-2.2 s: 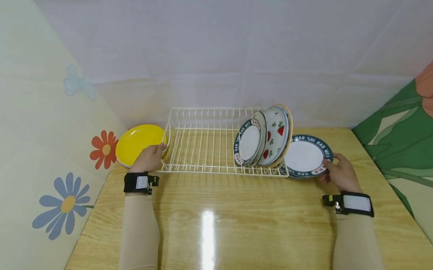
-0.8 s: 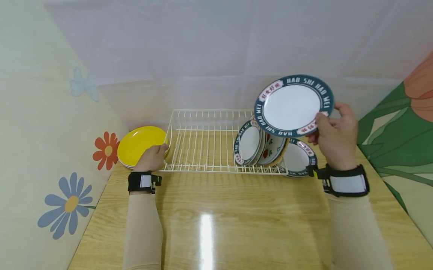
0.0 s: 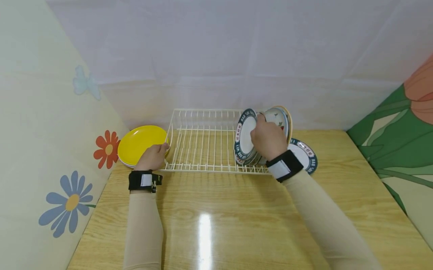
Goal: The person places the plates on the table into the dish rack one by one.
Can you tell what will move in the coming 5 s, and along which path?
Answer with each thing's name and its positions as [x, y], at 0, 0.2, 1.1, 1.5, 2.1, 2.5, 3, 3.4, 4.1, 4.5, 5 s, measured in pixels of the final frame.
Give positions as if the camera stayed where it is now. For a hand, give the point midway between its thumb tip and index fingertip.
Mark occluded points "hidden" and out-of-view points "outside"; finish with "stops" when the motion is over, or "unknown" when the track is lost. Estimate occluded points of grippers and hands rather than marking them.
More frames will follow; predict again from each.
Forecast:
white plate with teal lettered rim: [300, 157] [300, 157] [300, 157] [300, 157] [300, 157] [300, 157] [298, 157] [300, 159] [304, 157] [310, 154] [332, 139]
right hand: [268, 123] [264, 127] [260, 133] [288, 124] [345, 139] [336, 155] [323, 163] [326, 163] [334, 158] [342, 155] [364, 148]

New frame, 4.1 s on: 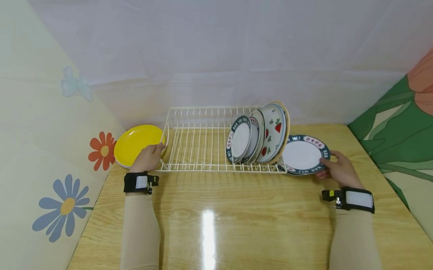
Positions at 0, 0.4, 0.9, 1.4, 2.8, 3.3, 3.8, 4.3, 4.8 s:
white plate with teal lettered rim: [303, 154] [310, 151] [332, 135] [327, 123] [233, 137] stops
right hand: [334, 154] [343, 151] [365, 144] [363, 132] [251, 123] [247, 127] [266, 115] [326, 117] [334, 152]

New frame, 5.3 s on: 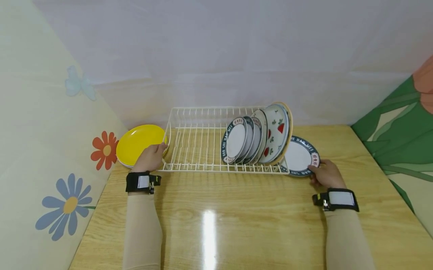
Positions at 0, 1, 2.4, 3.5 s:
white plate with teal lettered rim: [298, 156] [306, 158] hidden [230, 135]
right hand: [325, 164] [338, 159] [358, 132] [252, 117]

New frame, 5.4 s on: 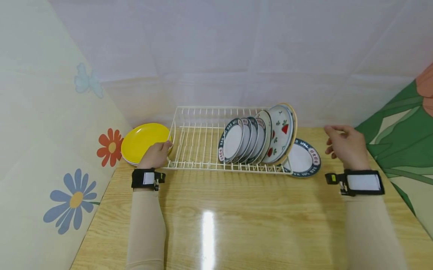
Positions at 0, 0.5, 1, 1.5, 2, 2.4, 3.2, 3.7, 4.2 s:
white plate with teal lettered rim: [301, 157] [301, 157] [301, 157] [303, 157] [304, 156] [309, 153] [333, 133] [304, 117] [257, 115]
right hand: [337, 126] [333, 160] [327, 164] [328, 162] [328, 161] [338, 159] [364, 144] [339, 121] [285, 106]

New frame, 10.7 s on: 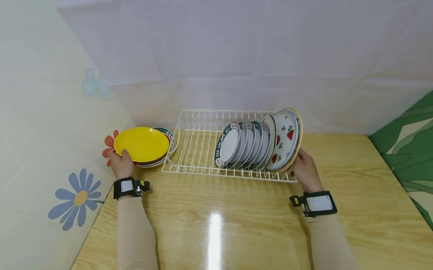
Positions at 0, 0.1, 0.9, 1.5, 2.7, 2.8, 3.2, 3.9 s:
yellow plate: [141, 144] [137, 139] [148, 122] [170, 132] [180, 138] stops
left hand: [127, 147] [125, 145] [136, 127] [167, 129] [177, 134] [174, 133] [137, 132] [141, 156]

